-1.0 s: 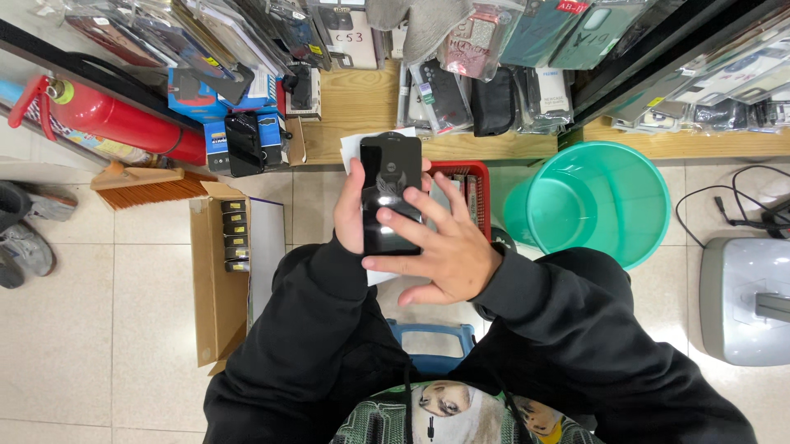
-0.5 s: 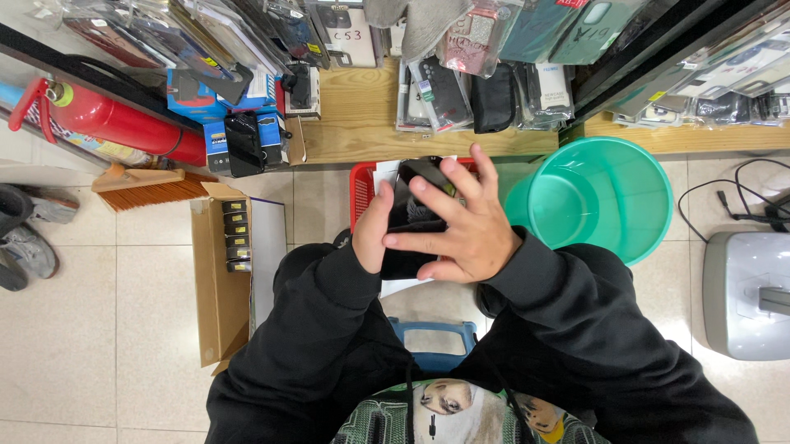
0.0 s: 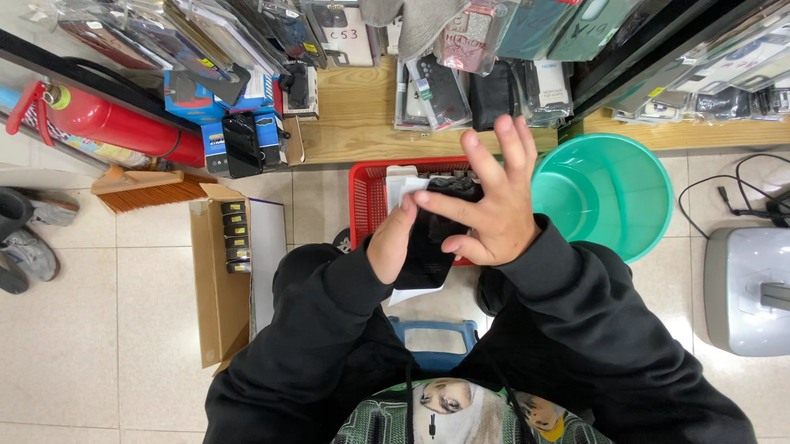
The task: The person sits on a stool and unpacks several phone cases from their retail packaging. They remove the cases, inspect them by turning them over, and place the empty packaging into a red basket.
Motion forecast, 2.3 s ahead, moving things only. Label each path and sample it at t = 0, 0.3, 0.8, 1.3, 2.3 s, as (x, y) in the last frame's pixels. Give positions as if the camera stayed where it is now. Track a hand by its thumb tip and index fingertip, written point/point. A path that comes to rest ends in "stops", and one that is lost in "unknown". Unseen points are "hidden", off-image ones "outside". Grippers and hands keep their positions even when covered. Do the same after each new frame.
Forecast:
black glass screen protector: (434, 234) (435, 237) (426, 230) (416, 208) (357, 173)
white paper sleeve: (405, 295) (405, 296) (403, 292) (388, 254) (336, 209)
left hand: (401, 195)/(445, 183) (407, 211)/(450, 201) (387, 197)/(438, 188) (379, 176)/(436, 169) (319, 144)/(364, 127)
right hand: (445, 255)/(413, 203) (454, 245)/(429, 181) (444, 233)/(430, 163) (460, 217)/(447, 144) (424, 282)/(395, 222)

